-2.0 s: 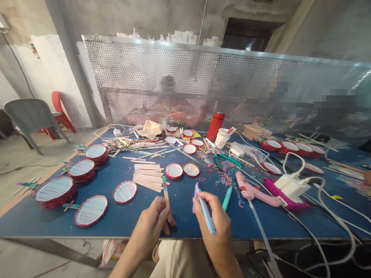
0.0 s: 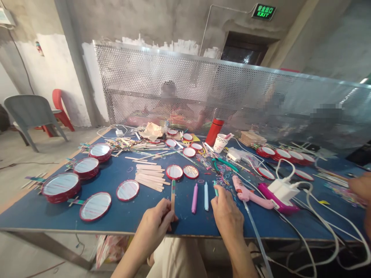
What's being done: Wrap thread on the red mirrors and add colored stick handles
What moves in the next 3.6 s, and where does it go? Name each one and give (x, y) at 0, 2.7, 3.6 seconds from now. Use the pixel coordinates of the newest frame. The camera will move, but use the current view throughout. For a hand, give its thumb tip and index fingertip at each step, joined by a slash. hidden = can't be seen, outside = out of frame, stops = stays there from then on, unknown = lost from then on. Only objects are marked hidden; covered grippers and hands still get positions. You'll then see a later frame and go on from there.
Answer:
wooden craft stick with colored stripes: (173, 199) (158, 193) (161, 194)
peach marker: hidden (199, 155) (173, 189)
left hand: (173, 210)/(173, 217) (162, 198)/(164, 208) (167, 202)/(167, 214)
right hand: (219, 196)/(215, 187) (197, 154)/(200, 156) (175, 174)/(181, 177)

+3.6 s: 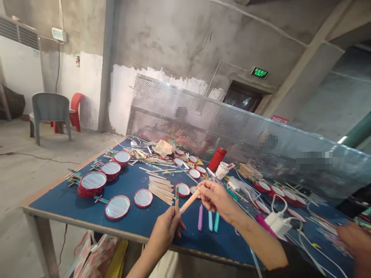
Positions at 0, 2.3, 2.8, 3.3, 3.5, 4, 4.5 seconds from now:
wooden craft stick with colored stripes: (177, 204) hidden hidden (181, 207) (181, 208) (185, 215) (187, 217)
white marker with dark blue end: hidden hidden (210, 166) (206, 167) (201, 171) (217, 217) (211, 238)

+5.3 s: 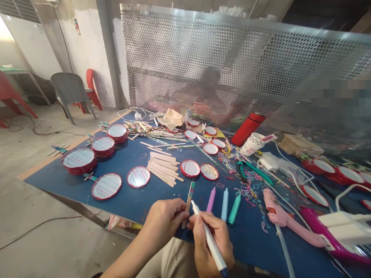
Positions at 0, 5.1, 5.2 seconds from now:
pale grayish-pink marker: hidden (238, 140) (224, 150)
right hand: (196, 215)/(196, 215) (256, 123)/(254, 124) (237, 133)/(239, 133)

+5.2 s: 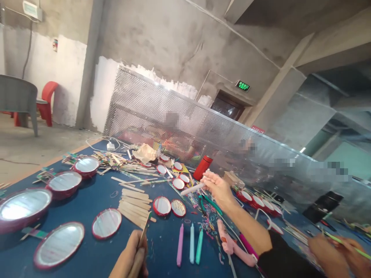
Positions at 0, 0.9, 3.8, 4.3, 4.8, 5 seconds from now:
wooden craft stick with colored stripes: hidden (143, 240) hidden hidden (139, 247) (140, 247)
peach marker: hidden hidden hidden (201, 184) (159, 241) (160, 241)
pale grayish-pink marker: (193, 188) (166, 234) hidden hidden hidden hidden
right hand: (201, 175)/(202, 174) (183, 204)/(178, 216) (212, 169)/(214, 168) (212, 173)/(212, 181) (171, 214)/(176, 224) (171, 216)/(176, 227)

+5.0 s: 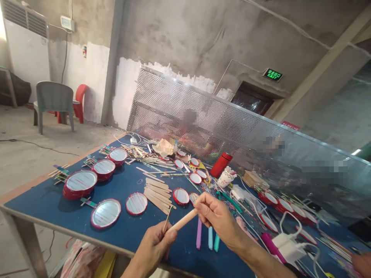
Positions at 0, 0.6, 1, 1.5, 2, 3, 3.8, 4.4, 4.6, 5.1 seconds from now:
wooden craft stick with colored stripes: (166, 224) (162, 221) (163, 222) (165, 222) (165, 220) (164, 216) (163, 215) (166, 212) (171, 218) (173, 218)
peach marker: (183, 221) (178, 215) (177, 215) (179, 214) (178, 216) (178, 212) (179, 212) (185, 207) (204, 206) (202, 246)
left hand: (177, 228)/(167, 245) (171, 223)/(167, 243) (172, 224)/(170, 243) (172, 221)/(174, 245) (174, 226)/(171, 232) (171, 219)/(171, 232) (170, 219)/(173, 231) (170, 217)/(171, 227) (174, 219)/(175, 234) (178, 220)/(178, 238)
right hand: (195, 201)/(198, 212) (204, 191)/(208, 200) (190, 203)/(190, 209) (180, 210)/(177, 213) (180, 203)/(185, 213) (183, 200)/(186, 210) (194, 189)/(193, 198) (190, 203)/(181, 199) (200, 204)/(193, 194) (196, 233)/(195, 231)

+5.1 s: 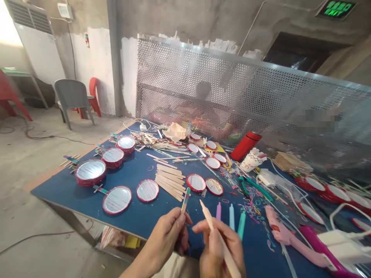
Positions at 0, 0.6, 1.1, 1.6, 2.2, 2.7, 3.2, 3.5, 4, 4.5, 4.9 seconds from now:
wooden craft stick with colored stripes: (184, 207) (188, 206) (187, 207) (186, 208) (184, 211) (183, 210) (183, 211) (183, 210) (179, 202) (183, 201) (177, 202)
peach marker: (220, 239) (206, 242) (209, 241) (208, 243) (213, 241) (211, 240) (209, 242) (212, 237) (211, 222) (202, 238) (203, 229)
left hand: (189, 210)/(191, 227) (195, 213)/(187, 233) (193, 213)/(188, 234) (192, 212)/(188, 234) (189, 211)/(189, 234) (187, 210)/(186, 232) (189, 210)/(187, 233) (189, 210)/(185, 230) (179, 206)/(182, 214) (184, 212)/(186, 223) (181, 209)/(182, 220)
right hand: (212, 225)/(211, 222) (198, 229)/(196, 227) (202, 227)/(199, 228) (200, 229)/(197, 228) (204, 224)/(200, 225) (201, 224)/(198, 224) (199, 226)/(197, 225) (203, 220)/(197, 222) (207, 214)/(201, 217) (195, 226)/(191, 223) (197, 221)/(191, 223)

